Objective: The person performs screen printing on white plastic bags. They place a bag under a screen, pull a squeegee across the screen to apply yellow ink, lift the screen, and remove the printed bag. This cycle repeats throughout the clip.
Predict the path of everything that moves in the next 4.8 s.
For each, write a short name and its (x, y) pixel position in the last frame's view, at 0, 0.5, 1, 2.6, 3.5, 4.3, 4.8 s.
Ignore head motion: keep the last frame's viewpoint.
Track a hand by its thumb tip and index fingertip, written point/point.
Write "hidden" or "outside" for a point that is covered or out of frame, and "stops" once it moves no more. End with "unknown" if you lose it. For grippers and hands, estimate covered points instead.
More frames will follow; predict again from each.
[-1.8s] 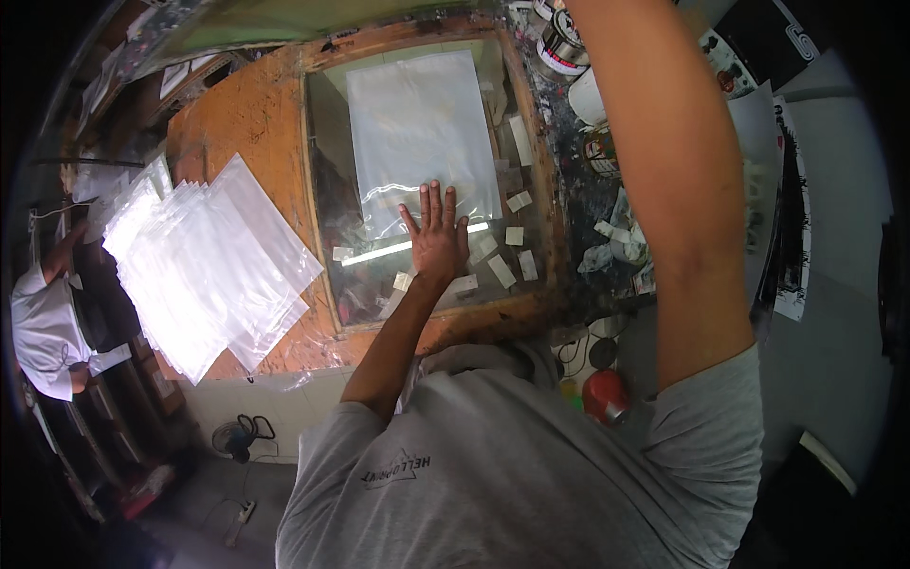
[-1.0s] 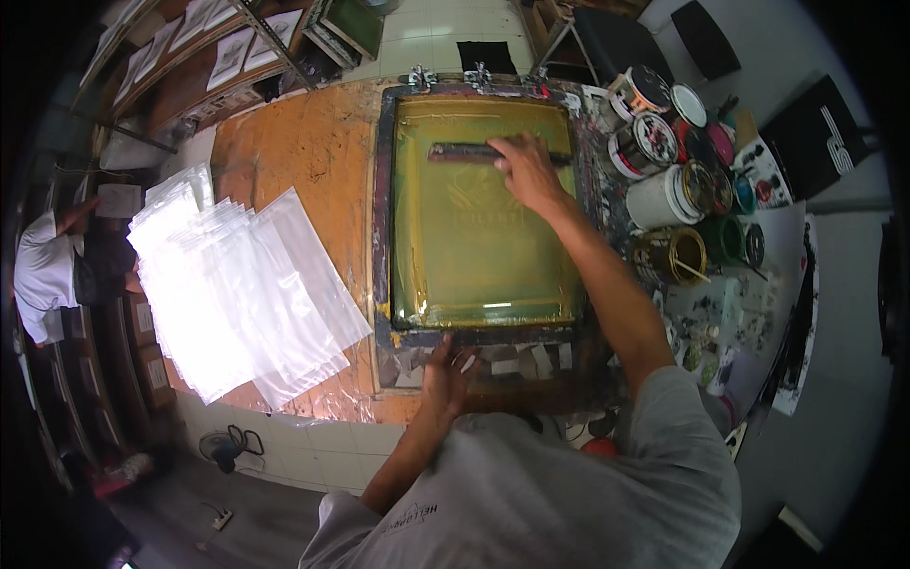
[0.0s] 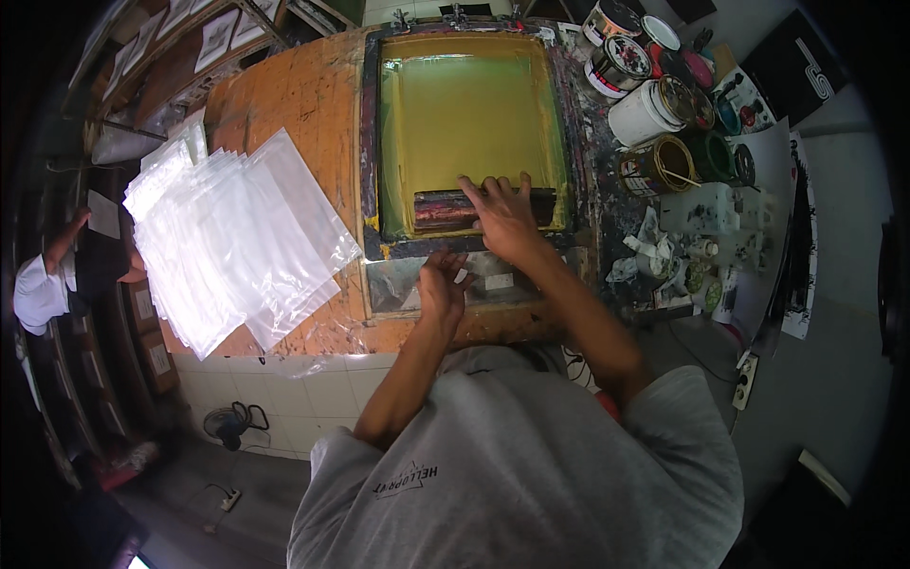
hinged screen printing frame: (469, 139) (465, 139) (466, 138) outside hidden hidden outside
ink-stained squeegee: (483, 209) (471, 126) (466, 80) hidden hidden hidden hidden
white plastic bag: hidden hidden hidden (343, 175) (214, 227) stops
white plastic bag: hidden hidden hidden hidden (459, 136) (472, 146) (490, 139)
left hand: (439, 251)/(446, 246) (435, 256)/(442, 255) (432, 264)/(438, 264) (262, 183)/(262, 181) (518, 179)/(507, 149) (499, 222)/(484, 190) (498, 216)/(482, 186)
right hand: (485, 216)/(466, 180) (465, 137)/(453, 102) (460, 92)/(445, 60) outside unknown

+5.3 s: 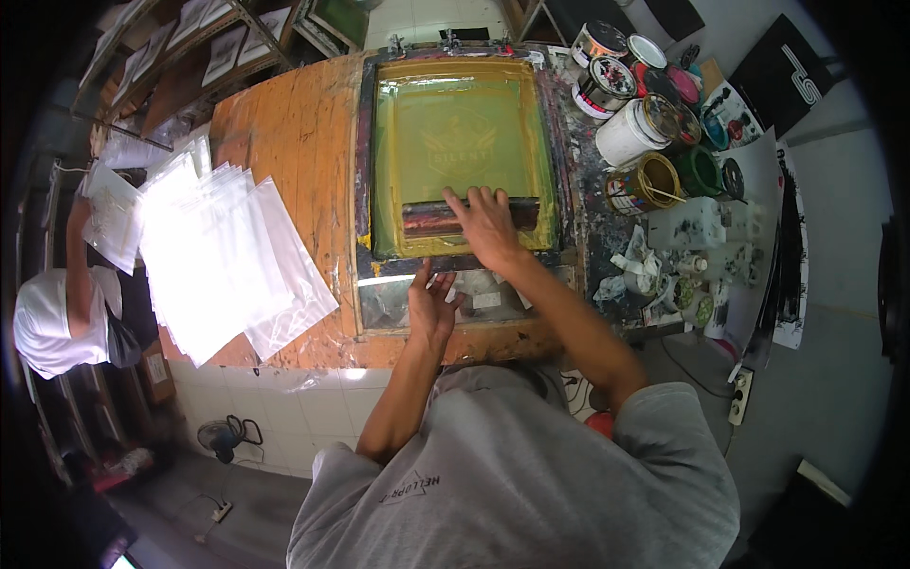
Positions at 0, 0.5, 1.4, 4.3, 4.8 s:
ink-stained squeegee: (471, 218) (466, 190) (480, 209) hidden hidden
white plastic bag: (273, 267) (273, 267) (273, 267) (461, 156) (463, 165)
left hand: (422, 261)/(430, 262) (422, 265)/(430, 270) (406, 270)/(423, 272) (486, 228)/(473, 197) (486, 240)/(469, 211)
right hand: (466, 219)/(450, 191) (466, 200)/(447, 167) (475, 216)/(450, 184) unknown

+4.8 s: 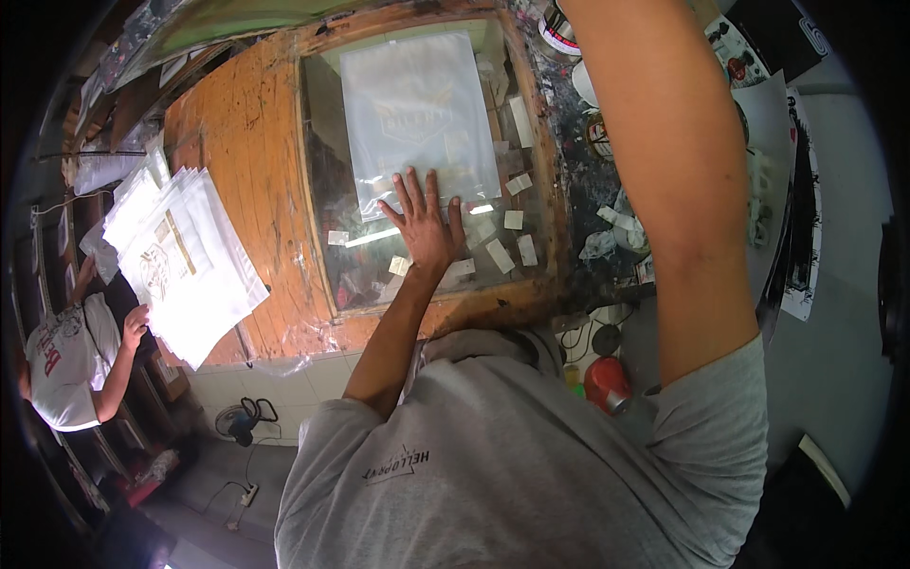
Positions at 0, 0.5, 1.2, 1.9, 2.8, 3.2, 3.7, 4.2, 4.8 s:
hinged screen printing frame: hidden (235, 31) (387, 90) (414, 116) (415, 120) (415, 116) (418, 121) (382, 101) outside
ink-stained squeegee: hidden hidden (401, 115) (414, 39) (436, 192) (418, 98) (411, 69) (416, 149) hidden
white plastic bag: (419, 124) (419, 127) (419, 205) hidden hidden hidden hidden hidden (422, 133)
left hand: (454, 202)/(432, 173) (452, 204)/(429, 176) (382, 242)/(371, 198) (397, 254)/(409, 254) (395, 238)/(404, 231) (396, 244)/(405, 243) (393, 252)/(404, 254) (345, 232)/(360, 213) (358, 99)/(352, 88)

